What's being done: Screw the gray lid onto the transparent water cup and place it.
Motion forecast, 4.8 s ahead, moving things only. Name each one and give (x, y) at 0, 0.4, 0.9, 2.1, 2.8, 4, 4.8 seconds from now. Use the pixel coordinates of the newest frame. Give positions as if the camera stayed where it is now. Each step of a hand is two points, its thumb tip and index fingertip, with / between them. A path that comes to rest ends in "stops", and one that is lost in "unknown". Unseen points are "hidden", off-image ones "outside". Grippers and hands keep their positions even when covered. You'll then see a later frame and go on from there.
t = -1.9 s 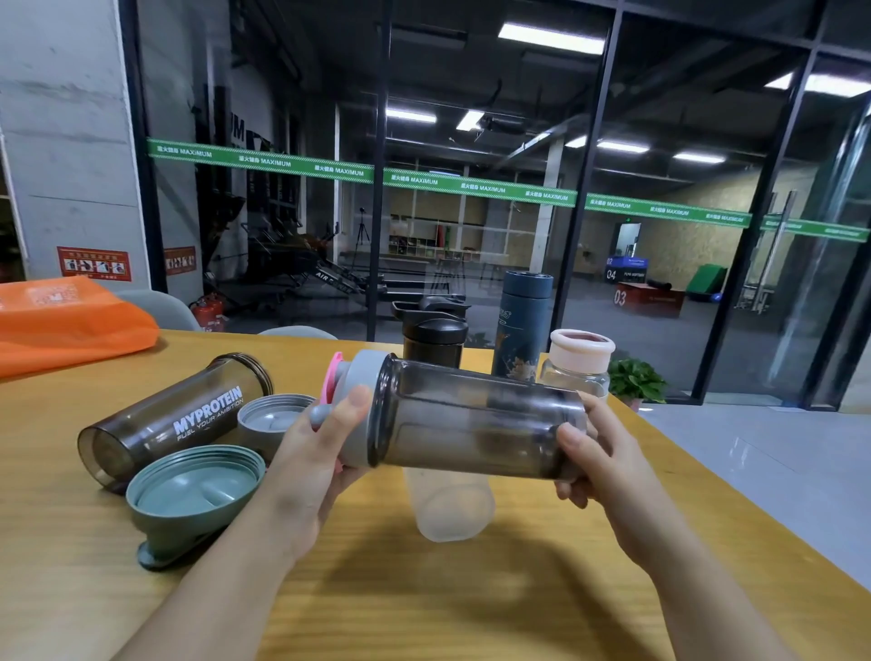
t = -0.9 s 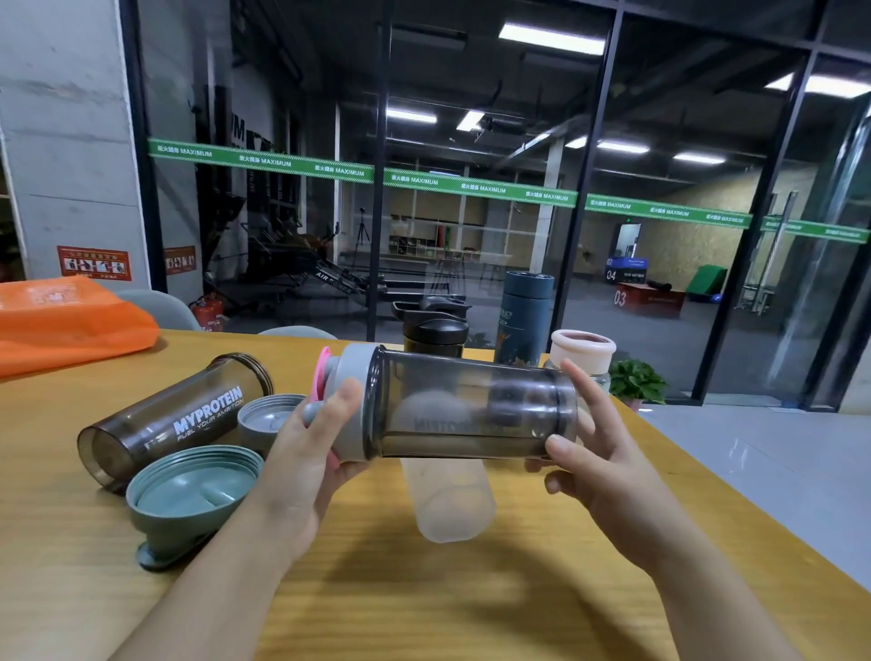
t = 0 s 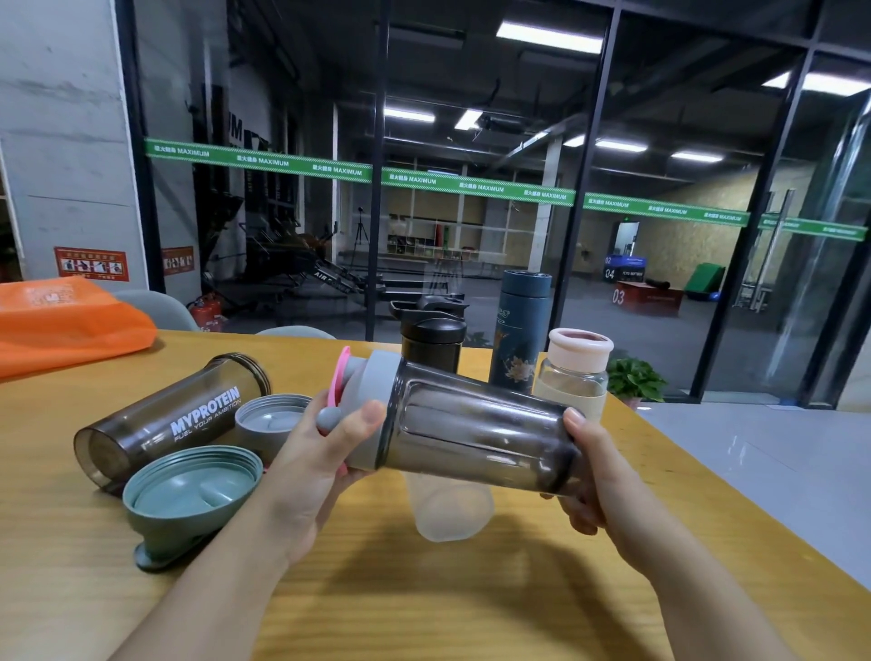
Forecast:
smoky transparent shaker cup: (483, 432) (480, 430) (482, 432) (481, 404) (416, 369) (348, 369) (346, 384)
gray lid with pink cap: (363, 406) (363, 404) (363, 408) (363, 391) (315, 386) (351, 298) (355, 309)
left hand: (388, 426)/(380, 366) (387, 422)/(377, 353) (383, 418)/(393, 374) (395, 422)/(367, 351) (351, 404)/(301, 354) (343, 433)/(326, 415) (351, 424)/(339, 404)
right hand: (565, 420)/(535, 453) (556, 398)/(514, 453) (554, 431)/(539, 396) (556, 414)/(585, 355) (393, 420)/(380, 322) (328, 367)/(359, 333) (325, 362)/(387, 342)

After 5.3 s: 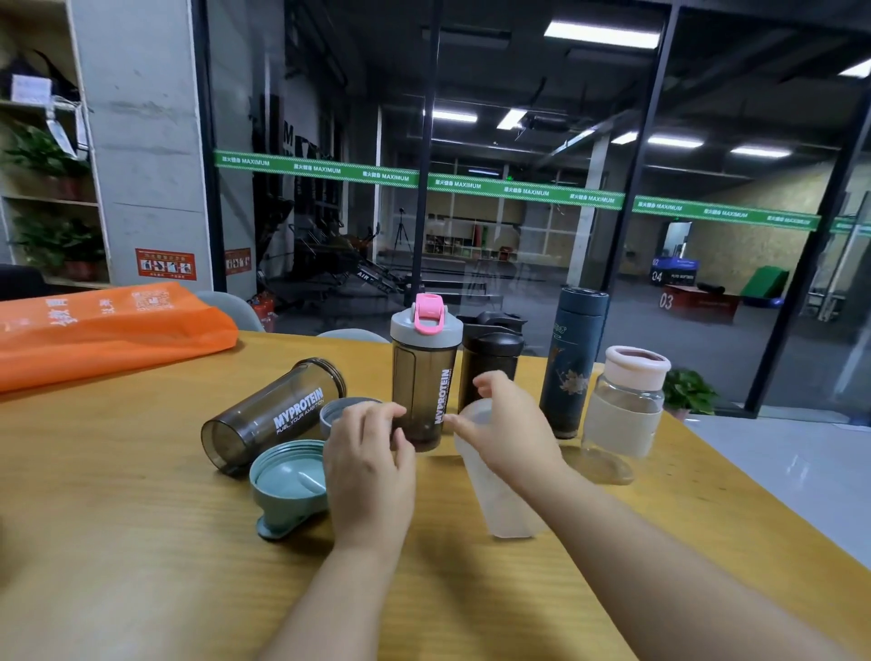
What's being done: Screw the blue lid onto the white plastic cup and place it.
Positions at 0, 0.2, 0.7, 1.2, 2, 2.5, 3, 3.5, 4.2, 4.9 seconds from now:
blue-green shaker lid: (293, 482) (293, 482) (308, 471) (308, 472) (427, 468) (424, 454) (412, 446) (415, 454) (413, 463) (427, 464)
frosted white plastic cup: (495, 488) (490, 457) (501, 447) (509, 450) (534, 433) (504, 446) (494, 448) (497, 456) (495, 466) (506, 472)
left hand: (396, 439)/(396, 411) (380, 452)/(376, 423) (354, 474)/(271, 430) (357, 470)/(249, 449) (440, 459)/(407, 430) (440, 453)/(430, 414) (442, 457)/(411, 391) (458, 474)/(422, 403) (444, 457)/(431, 424) (462, 498)/(435, 408)
right hand: (444, 412)/(475, 371) (463, 445)/(498, 405) (491, 493)/(548, 454) (494, 497)/(562, 462) (593, 444)/(583, 449) (558, 450)/(531, 437) (552, 460)/(533, 414) (539, 455)/(541, 410) (542, 525)/(534, 434) (555, 461)/(528, 475)

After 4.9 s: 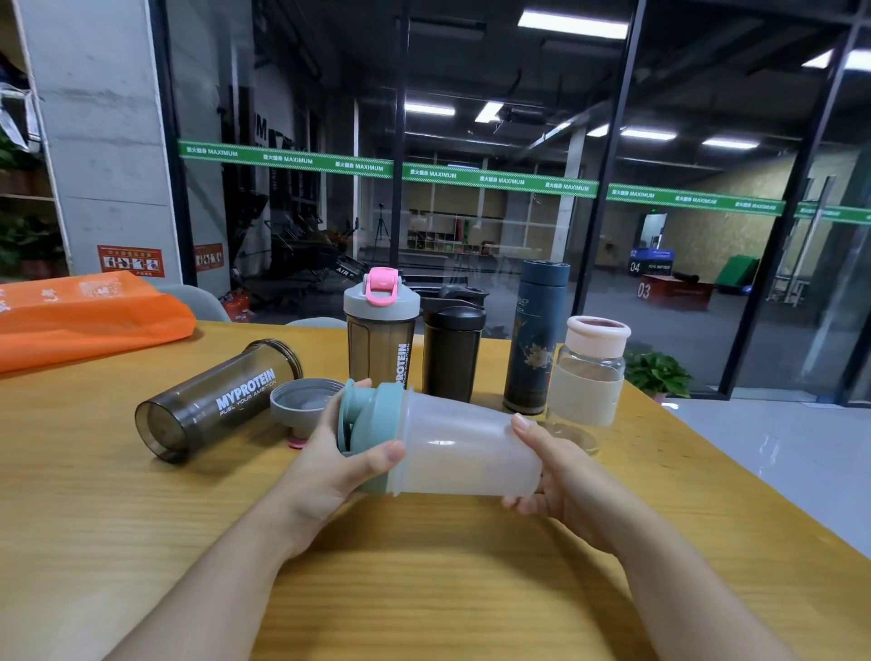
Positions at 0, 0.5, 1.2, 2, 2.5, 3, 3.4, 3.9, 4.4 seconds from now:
left hand: (404, 465)/(382, 378) (399, 451)/(376, 386) (400, 451)/(373, 379) (404, 463)/(380, 376) (400, 452)/(379, 379) (404, 455)/(381, 376) (397, 445)/(380, 387) (397, 436)/(381, 394) (400, 442)/(382, 390)
right hand: (506, 425)/(485, 446) (509, 467)/(495, 407) (517, 410)/(488, 447) (526, 409)/(493, 446) (509, 472)/(497, 403) (523, 411)/(495, 460) (500, 454)/(500, 403) (510, 444)/(492, 421) (522, 417)/(492, 470)

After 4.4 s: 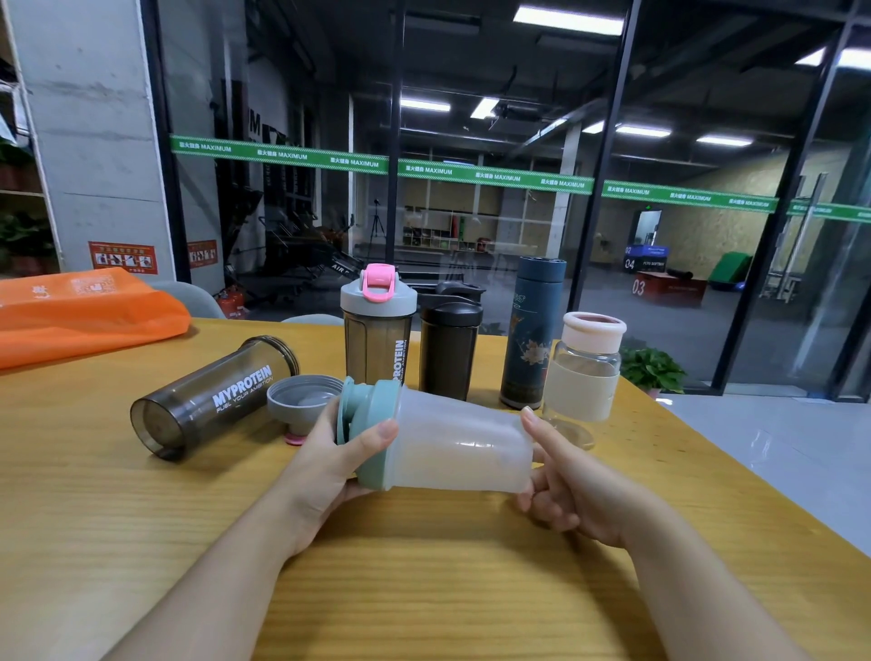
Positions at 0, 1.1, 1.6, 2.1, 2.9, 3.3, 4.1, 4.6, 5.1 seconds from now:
blue-green shaker lid: (369, 431) (369, 429) (377, 432) (361, 428) (370, 430) (373, 429) (366, 424) (405, 410) (548, 341)
frosted white plastic cup: (460, 442) (460, 439) (468, 444) (452, 434) (461, 440) (462, 441) (453, 428) (469, 428) (529, 412)
left hand: (399, 437)/(380, 386) (403, 437)/(385, 389) (408, 446)/(384, 381) (385, 417)/(376, 388) (403, 434)/(385, 388) (406, 453)/(385, 382) (400, 436)/(362, 376) (400, 429)/(372, 362) (366, 414)/(348, 392)
right hand: (519, 412)/(489, 464) (508, 419)/(495, 443) (524, 407)/(492, 469) (497, 498)/(494, 394) (514, 432)/(490, 453) (513, 422)/(495, 462) (457, 482)/(464, 382) (472, 468)/(486, 395) (492, 430)/(542, 391)

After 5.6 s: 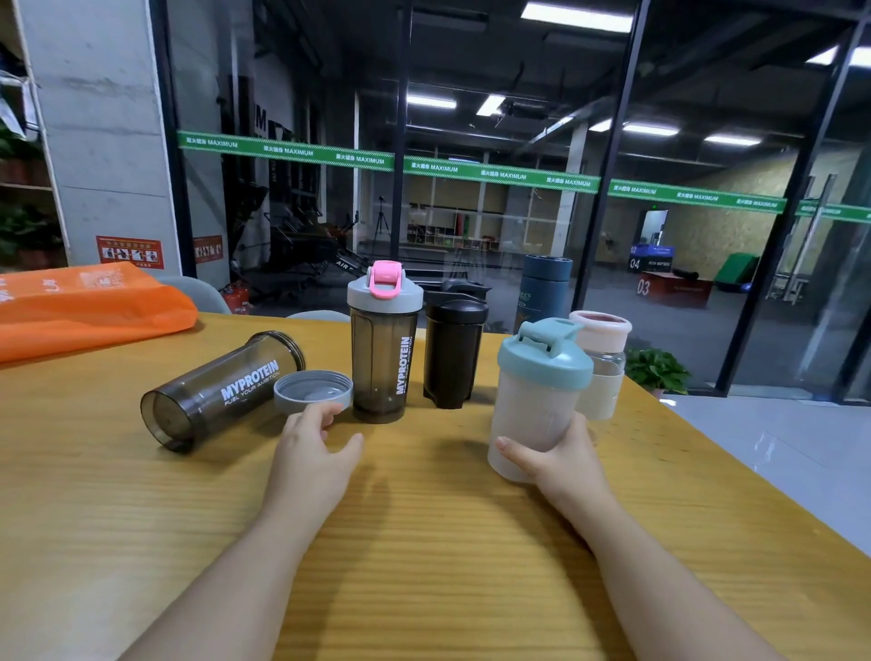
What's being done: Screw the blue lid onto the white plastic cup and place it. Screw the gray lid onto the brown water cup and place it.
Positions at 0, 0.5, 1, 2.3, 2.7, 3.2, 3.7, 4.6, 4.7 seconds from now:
brown MYPROTEIN shaker cup: (223, 391) (223, 391) (223, 391) (257, 391) (262, 391) (252, 392) (318, 435) (351, 450) (354, 451)
gray lid with pink cap: (313, 394) (311, 395) (312, 398) (400, 453) (404, 444) (429, 448) (473, 477) (492, 463) (489, 464)
left hand: (358, 432)/(341, 401) (360, 430)/(307, 385) (322, 412)/(311, 407) (270, 438)/(201, 377) (262, 439)/(216, 389) (243, 421)/(178, 411) (200, 418)/(246, 419) (253, 411)/(295, 431) (258, 411)/(295, 436)
right hand: (498, 437)/(545, 408) (494, 440)/(536, 402) (519, 411)/(551, 422) (424, 436)/(403, 438) (431, 421)/(413, 427) (434, 432)/(438, 415) (449, 470)/(476, 410) (480, 441)/(480, 405) (473, 447)/(476, 400)

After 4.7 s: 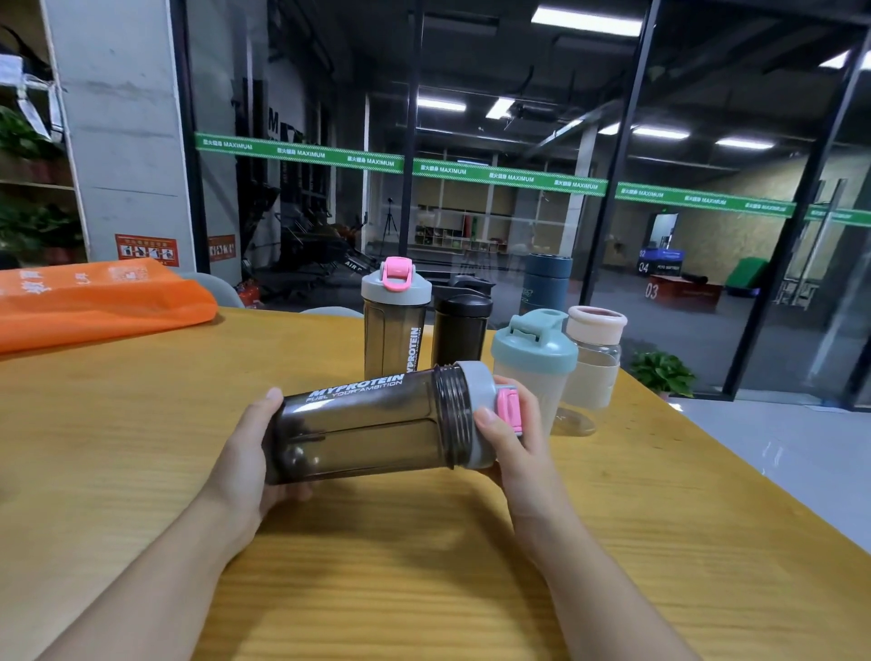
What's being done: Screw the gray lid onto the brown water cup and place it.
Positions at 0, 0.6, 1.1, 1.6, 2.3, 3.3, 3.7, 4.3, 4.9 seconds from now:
brown MYPROTEIN shaker cup: (369, 425) (376, 439) (381, 437) (380, 436) (389, 434) (435, 404) (438, 410) (414, 414) (427, 418)
gray lid with pink cap: (487, 414) (489, 423) (490, 429) (492, 431) (500, 435) (398, 299) (369, 340) (336, 355) (336, 378)
left hand: (284, 387)/(316, 411) (318, 406)/(331, 430) (315, 401)/(332, 420) (320, 400)/(332, 415) (350, 427)/(350, 410) (379, 365)/(351, 317) (389, 362)/(384, 337) (348, 358)/(345, 346) (357, 387)/(339, 360)
right hand: (476, 419)/(479, 381) (471, 438)/(478, 386) (462, 449)/(478, 380) (463, 447)/(482, 377) (488, 415)/(483, 390) (386, 372)/(421, 295) (373, 406)/(398, 331) (448, 403)/(468, 386) (474, 398)/(466, 424)

